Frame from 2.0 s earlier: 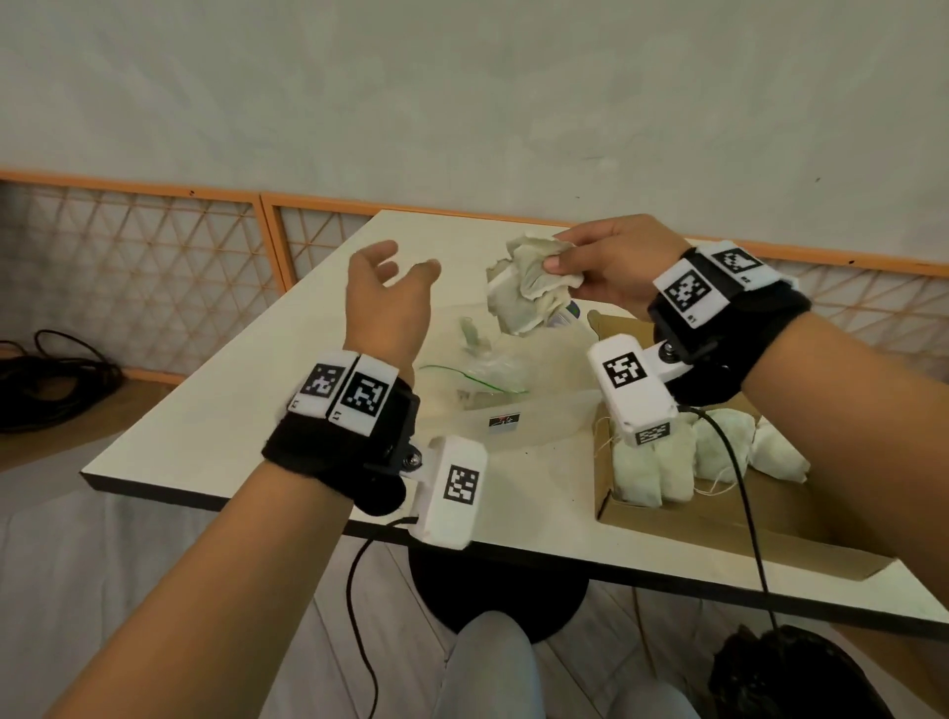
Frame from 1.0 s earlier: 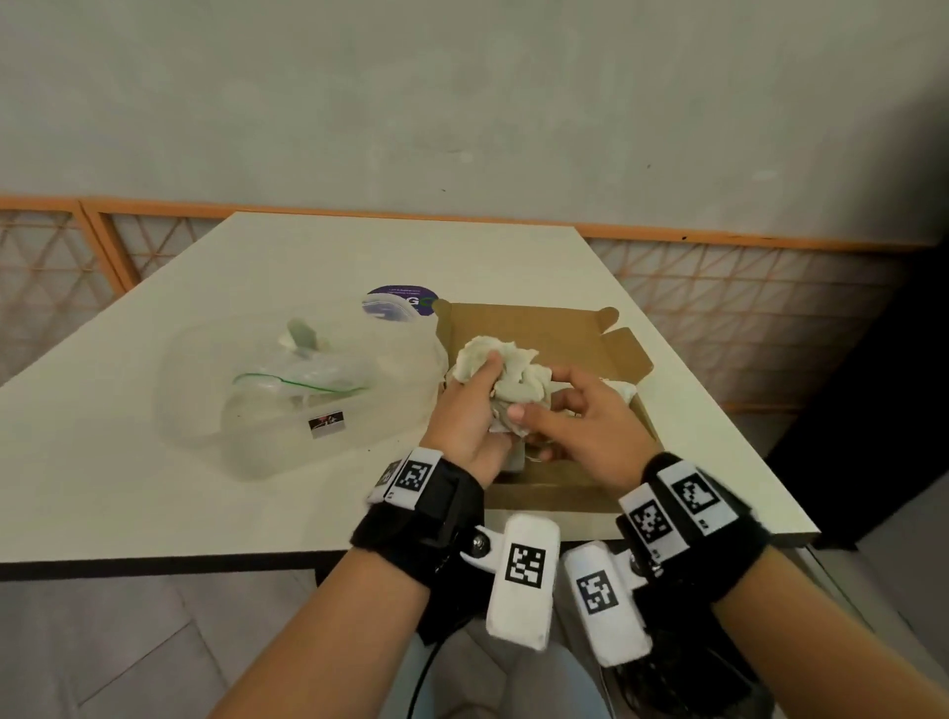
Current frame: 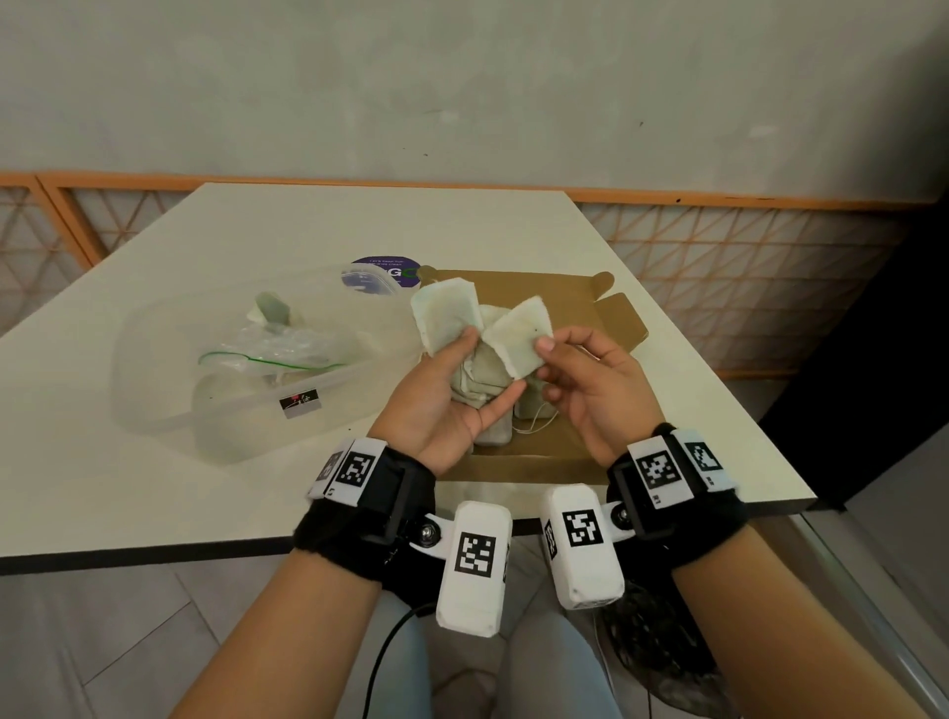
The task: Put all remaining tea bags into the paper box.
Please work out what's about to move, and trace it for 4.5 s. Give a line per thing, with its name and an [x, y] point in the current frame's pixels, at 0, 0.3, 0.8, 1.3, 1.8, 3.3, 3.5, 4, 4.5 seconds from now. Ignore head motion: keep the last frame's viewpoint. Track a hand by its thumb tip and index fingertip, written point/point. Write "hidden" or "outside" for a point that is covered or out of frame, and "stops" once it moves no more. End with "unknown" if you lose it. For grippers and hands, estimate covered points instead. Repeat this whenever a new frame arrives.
bunch of pale tea bags: [472, 344] [471, 343] [466, 341] [463, 336] [463, 338] [490, 352] stops
pale square tea bag: [517, 336] [546, 331] [549, 348] [605, 390] [601, 398] [580, 396] stops
left hand: [480, 331]/[501, 327] [470, 325]/[496, 325] [463, 321]/[483, 317] [460, 319]/[486, 317] [460, 321]/[484, 317] [481, 324]/[515, 324] [495, 343]/[513, 334] [489, 333]/[507, 325] [477, 315]/[509, 314]
right hand: [539, 345]/[548, 342] [543, 352]/[546, 318] [553, 343]/[551, 344] [607, 370]/[612, 371] [602, 374]/[606, 371] [526, 302]/[529, 297] [532, 299]/[530, 294] [547, 300]/[554, 307] [526, 326]/[530, 326]

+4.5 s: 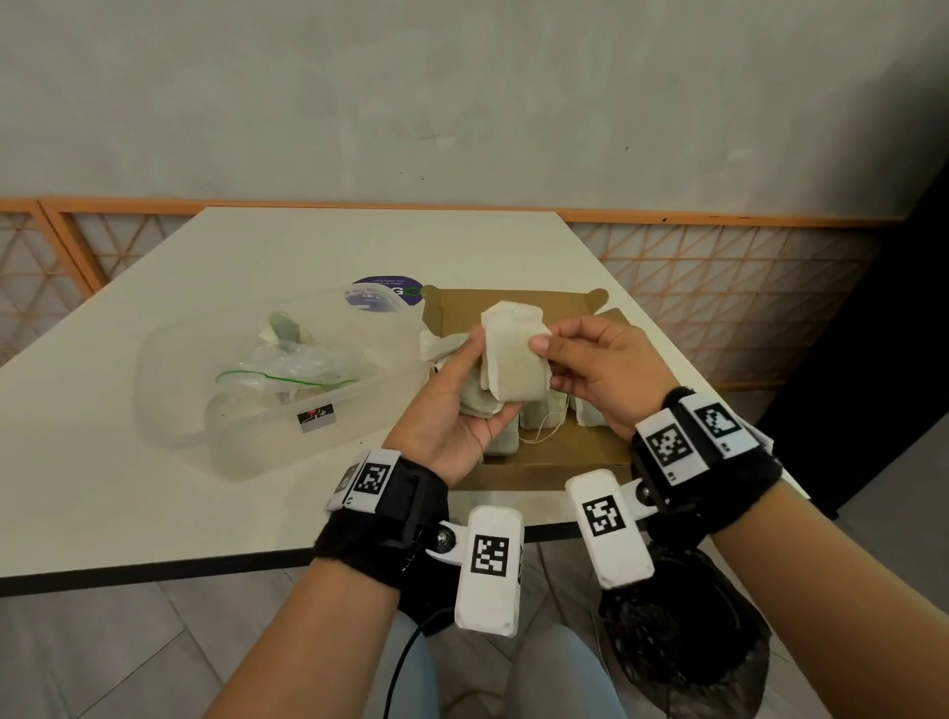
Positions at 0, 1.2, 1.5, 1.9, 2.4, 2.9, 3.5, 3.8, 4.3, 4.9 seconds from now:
left hand: [486, 331]/[515, 329] [512, 360]/[517, 342] [508, 349]/[519, 341] [503, 350]/[513, 341] [483, 339]/[507, 348] [474, 334]/[516, 338] [477, 333]/[515, 338] [485, 345]/[516, 343] [507, 353]/[525, 349] [504, 353]/[520, 341]
right hand: [532, 340]/[537, 340] [512, 356]/[516, 329] [517, 347]/[525, 340] [531, 338]/[537, 330] [555, 311]/[549, 279] [499, 355]/[490, 353] [503, 347]/[511, 336] [515, 327]/[527, 316] [517, 307]/[526, 300] [547, 337]/[555, 334]

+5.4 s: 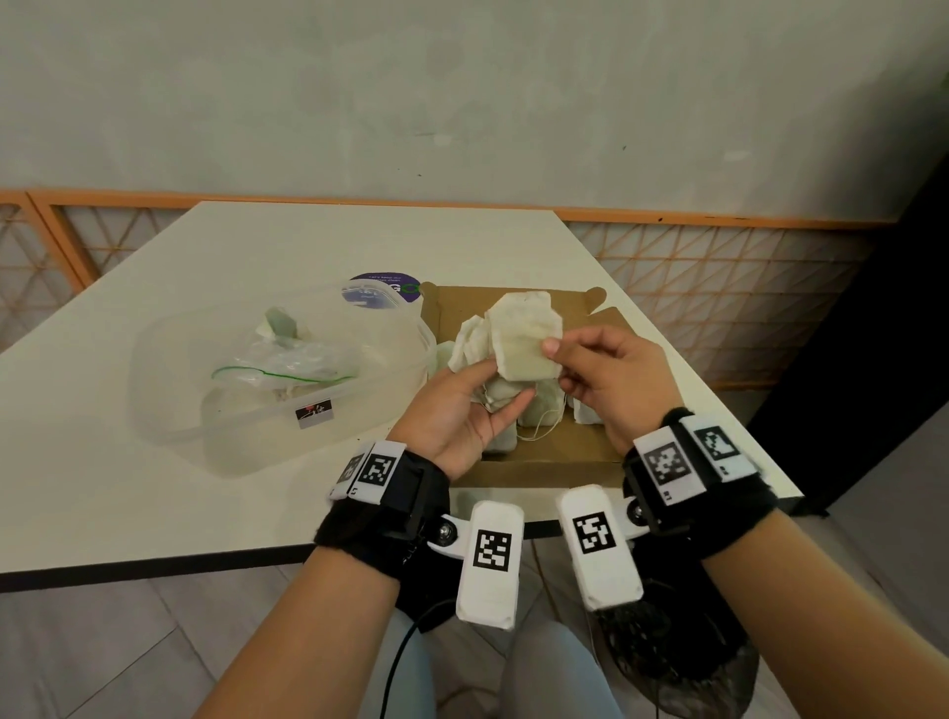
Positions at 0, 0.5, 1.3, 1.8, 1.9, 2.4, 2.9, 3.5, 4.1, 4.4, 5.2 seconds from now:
pale square tea bag: [525, 340] [524, 344] [530, 340] [569, 361] [563, 388] [551, 409] [544, 407] [547, 417] stops
pale square tea bag: hidden hidden hidden hidden hidden hidden hidden hidden [513, 373] [531, 356] [538, 365]
left hand: [507, 354]/[519, 336] [507, 354]/[516, 333] [518, 353]/[522, 340] [493, 339]/[496, 323] [492, 336]/[494, 323] [490, 338]/[494, 324] [487, 337]/[494, 326] [478, 355]/[496, 331] [469, 321]/[524, 336] [505, 354]/[517, 350] [515, 362]/[512, 349]
right hand: [542, 341]/[553, 342] [530, 334]/[538, 339] [538, 321]/[547, 317] [567, 344]/[584, 352] [556, 372]/[575, 378] [572, 390]/[588, 366] [563, 413]/[551, 409] [535, 348]/[530, 357] [505, 369]/[512, 340] [528, 352]/[542, 332] [519, 354]/[513, 347]

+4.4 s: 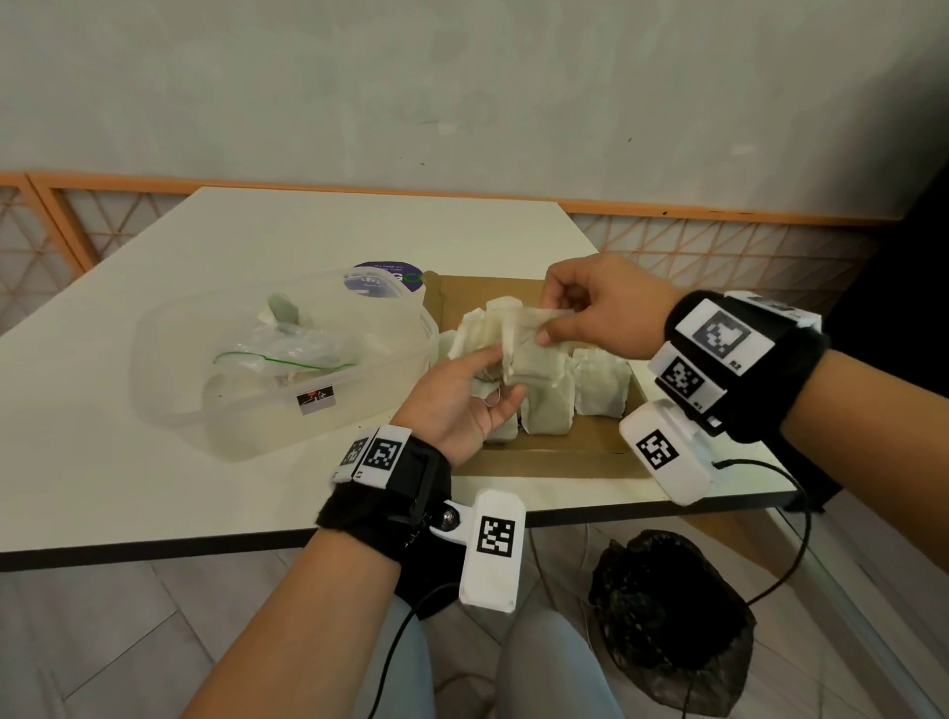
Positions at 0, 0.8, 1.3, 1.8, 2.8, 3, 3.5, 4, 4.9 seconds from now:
pale square tea bag: [534, 345] [541, 355] [546, 326] [534, 332] [551, 326] [537, 347] [542, 350] [561, 326] [524, 350]
left hand: [507, 343]/[520, 339] [517, 352]/[515, 338] [509, 339]/[515, 335] [507, 335]/[524, 331] [523, 359]/[521, 345] [522, 361]/[522, 337] [525, 354]/[521, 334] [506, 340]/[510, 331] [514, 342]/[519, 331]
right hand: [531, 342]/[545, 321] [522, 343]/[516, 337] [535, 309]/[530, 303] [515, 319]/[523, 322] [528, 286]/[527, 285] [516, 313]/[522, 312] [515, 332]/[519, 300] [552, 294]/[554, 289] [517, 341]/[531, 337]

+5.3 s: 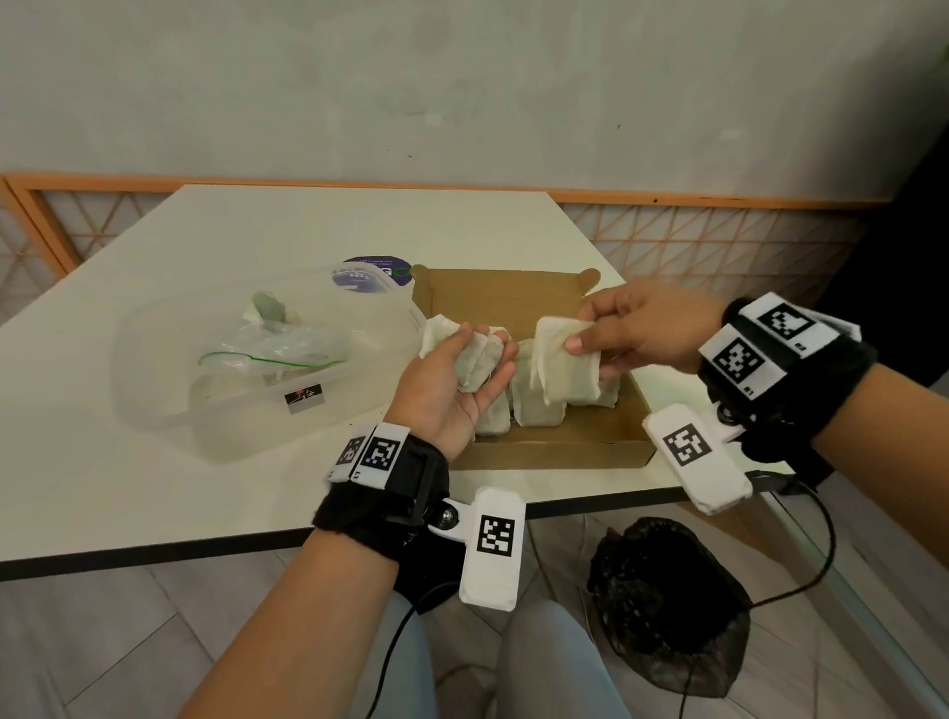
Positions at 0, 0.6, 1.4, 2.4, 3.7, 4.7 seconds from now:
bunch of pale tea bags: [466, 353] [466, 354] [466, 354] [473, 355] [448, 350] [513, 370]
pale square tea bag: [565, 360] [550, 403] [534, 405] [543, 410] stops
left hand: [475, 325]/[490, 335] [479, 328]/[493, 334] [477, 329]/[491, 335] [428, 288]/[511, 311] [428, 327]/[459, 306] [527, 346]/[526, 336]
right hand: [562, 349]/[566, 347] [540, 384]/[548, 375] [546, 435]/[546, 427] [467, 357]/[471, 329] [577, 344]/[575, 339] [509, 348]/[509, 325]

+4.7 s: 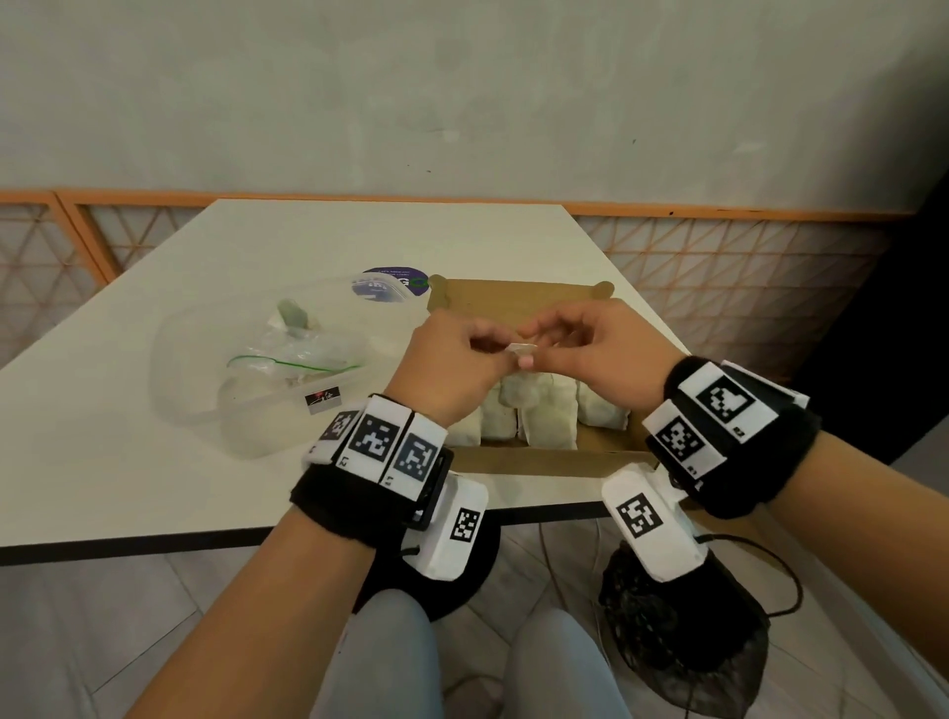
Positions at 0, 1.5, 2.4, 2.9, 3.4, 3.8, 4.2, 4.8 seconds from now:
clear plastic zip bag with green seal: [297, 353] [303, 353] [267, 316] [258, 314] [271, 307] [292, 312] [287, 325] hidden
small crumpled bunch of tea bags: [291, 316] hidden [293, 273] [295, 258] [315, 247] [321, 254] [352, 246] [384, 210]
left hand: [534, 354]/[534, 344] [298, 340]/[288, 354] [260, 320]/[277, 303] [267, 282]/[307, 295] [292, 272]/[300, 271] [288, 321]/[309, 284] [274, 303]/[286, 311] [245, 230]/[225, 219]
right hand: [516, 355]/[518, 334] [299, 336]/[316, 329] [320, 288]/[304, 261] [272, 286]/[280, 250] [308, 274]/[297, 247] [297, 289]/[305, 252] [347, 273]/[341, 235] [383, 240]/[370, 200]

